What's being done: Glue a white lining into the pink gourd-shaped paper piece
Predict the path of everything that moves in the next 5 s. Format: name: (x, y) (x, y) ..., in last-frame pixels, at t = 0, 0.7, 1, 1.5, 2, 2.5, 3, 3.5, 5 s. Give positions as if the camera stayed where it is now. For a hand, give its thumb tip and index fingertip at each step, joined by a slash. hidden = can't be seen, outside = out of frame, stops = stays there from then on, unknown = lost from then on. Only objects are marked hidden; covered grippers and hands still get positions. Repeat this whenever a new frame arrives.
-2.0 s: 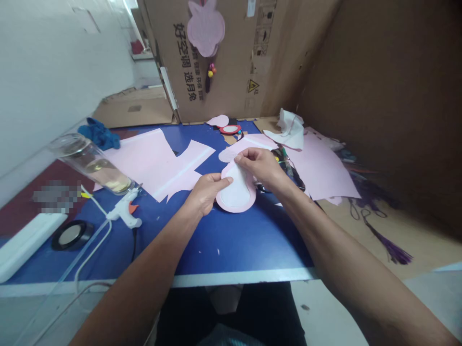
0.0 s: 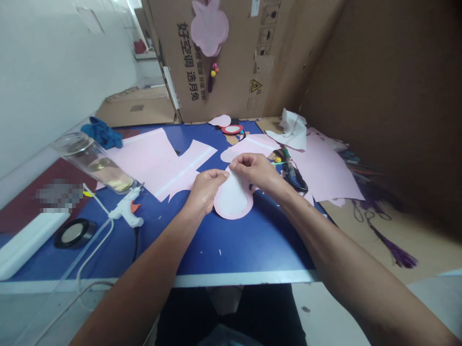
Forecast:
pink gourd-shaped paper with white lining: (233, 195) (233, 195) (233, 196) (234, 194) (239, 188) (239, 187) (242, 182) (243, 178) (236, 187)
pink gourd-shaped paper outline: (235, 216) (235, 217) (235, 218) (236, 214) (240, 208) (241, 207) (246, 203) (247, 200) (239, 208)
left hand: (232, 172)/(229, 177) (232, 172)/(228, 176) (233, 172)/(228, 177) (236, 173)/(231, 178) (241, 178)/(239, 179) (240, 181)/(239, 179) (243, 185)/(241, 181) (244, 184)/(241, 179) (239, 179)/(237, 178)
right hand: (231, 166)/(234, 170) (228, 164)/(233, 170) (229, 167)/(233, 171) (229, 169)/(235, 173) (237, 160)/(242, 165) (237, 159)/(244, 165) (243, 155)/(247, 160) (243, 152)/(248, 157) (234, 158)/(239, 164)

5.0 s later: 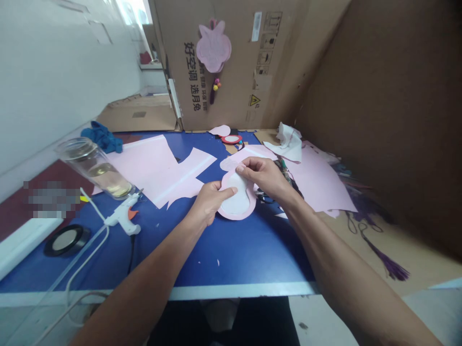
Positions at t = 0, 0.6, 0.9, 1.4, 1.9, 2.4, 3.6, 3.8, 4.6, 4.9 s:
pink gourd-shaped paper with white lining: (236, 196) (234, 194) (228, 187) (220, 179) (213, 174) (210, 173) (210, 170) (211, 170) (224, 180) (231, 175)
pink gourd-shaped paper outline: (239, 217) (236, 214) (231, 214) (226, 204) (223, 202) (221, 201) (224, 198) (224, 201) (234, 205) (235, 213)
left hand: (239, 189)/(236, 187) (236, 187)/(234, 186) (229, 181)/(227, 180) (221, 172)/(218, 170) (214, 169)/(211, 170) (210, 169)/(207, 174) (211, 166)/(208, 164) (213, 167)/(210, 166) (228, 176)/(225, 177) (227, 175)/(223, 183)
right hand: (235, 168)/(240, 174) (235, 168)/(237, 171) (234, 172)/(237, 167) (230, 180)/(233, 174) (229, 184)/(233, 179) (225, 185)/(229, 185) (231, 195)/(229, 187) (228, 192)/(228, 186) (220, 182)/(231, 183) (231, 176)/(236, 177)

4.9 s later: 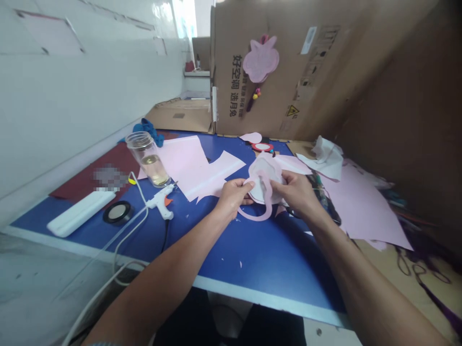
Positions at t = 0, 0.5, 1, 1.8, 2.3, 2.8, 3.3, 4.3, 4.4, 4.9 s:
pink gourd-shaped paper with white lining: (263, 180) (279, 175) (263, 187) (291, 222) (273, 225) (249, 226) stops
pink gourd-shaped paper outline: (262, 217) (238, 193) (236, 193) (237, 187) stops
left hand: (259, 179)/(253, 187) (229, 168)/(221, 160) (224, 166)/(224, 158) (224, 190)/(224, 183) (226, 213)/(237, 213) (221, 234)/(237, 242) (223, 236)/(240, 243) (224, 233)/(246, 225) stops
right hand: (263, 181)/(266, 183) (278, 176)/(281, 176) (262, 186)/(265, 187) (288, 222)/(290, 218) (270, 225)/(271, 220) (249, 225)/(254, 223) (248, 224)/(257, 224) (269, 241)/(256, 223) (269, 242)/(257, 223) (253, 247)/(251, 241)

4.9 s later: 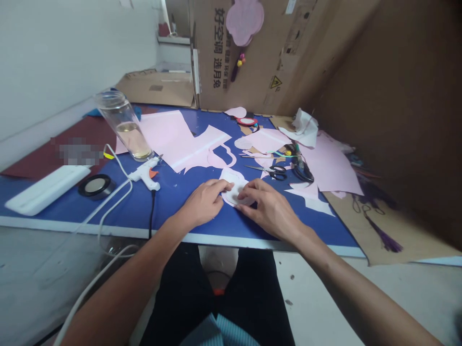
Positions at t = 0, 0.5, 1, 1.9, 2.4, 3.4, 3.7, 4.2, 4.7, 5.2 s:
white hot glue gun: (144, 172) (144, 172) (144, 172) (144, 172) (144, 172) (143, 173) (146, 174) (143, 155) (236, 105) (284, 187)
left hand: (216, 198)/(233, 191) (221, 199)/(235, 192) (224, 200)/(234, 198) (224, 197)/(230, 199) (222, 197)/(239, 184) (227, 200)/(235, 188) (228, 202)/(236, 195) (223, 198)/(236, 189) (228, 197)/(229, 190) (221, 197)/(235, 185)
right hand: (240, 206)/(238, 201) (247, 196)/(239, 194) (240, 204)/(237, 203) (247, 191)/(245, 192) (242, 180)/(242, 183) (147, 179)/(151, 168) (144, 183)/(143, 174) (146, 174)/(142, 166) (229, 117)/(232, 121) (278, 191)/(271, 203)

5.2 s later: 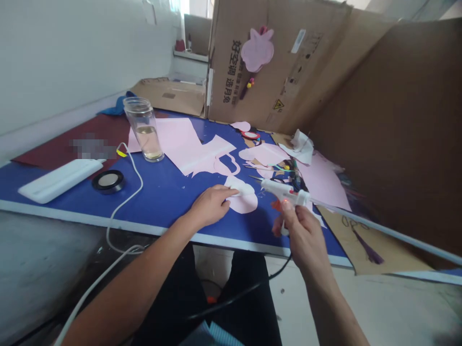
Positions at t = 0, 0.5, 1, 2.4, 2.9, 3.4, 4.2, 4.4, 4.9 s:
white hot glue gun: (286, 196) (261, 206) (254, 201) (271, 201) (272, 205) (297, 202) (268, 180) (275, 183) (281, 186)
left hand: (226, 202)/(238, 192) (226, 202)/(239, 192) (227, 202)/(241, 193) (225, 202)/(239, 192) (225, 202)/(240, 192) (226, 202)/(240, 186) (225, 203)/(240, 204) stops
right hand: (282, 198)/(273, 210) (257, 213)/(261, 224) (252, 210)/(258, 221) (268, 209)/(273, 220) (268, 212)/(273, 224) (280, 209)/(281, 208) (254, 186)/(263, 185) (262, 189)/(269, 188) (264, 191)/(270, 197)

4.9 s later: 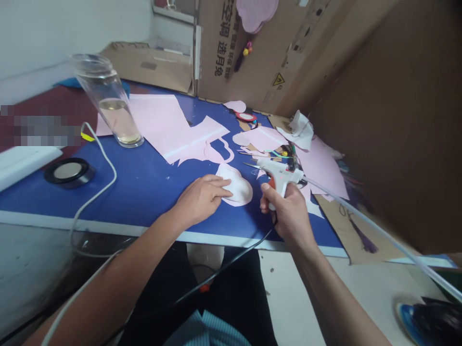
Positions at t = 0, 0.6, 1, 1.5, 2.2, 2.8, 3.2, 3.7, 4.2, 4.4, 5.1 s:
pink gourd-shaped paper with white lining: (235, 186) (235, 186) (235, 186) (235, 186) (235, 186) (234, 185) (235, 186) (238, 186) (236, 192) (232, 196) (231, 198)
white hot glue gun: (281, 176) (268, 167) (272, 173) (268, 168) (267, 169) (267, 170) (289, 178) (297, 185) (298, 191) stops
left hand: (215, 195)/(233, 196) (216, 195)/(234, 198) (217, 195)/(234, 198) (215, 196)/(233, 198) (212, 197)/(233, 192) (216, 201)/(237, 195) (226, 194)/(240, 189) (233, 198)/(247, 192) (231, 207)/(245, 202) (222, 201)/(239, 201) (217, 207)/(233, 196)
right hand: (261, 182)/(268, 189) (246, 174)/(251, 171) (250, 180)/(257, 173) (249, 176)/(253, 174) (249, 176)/(251, 173) (249, 176)/(252, 174) (267, 183)/(271, 178) (277, 189)/(276, 185) (276, 194)/(274, 192) stops

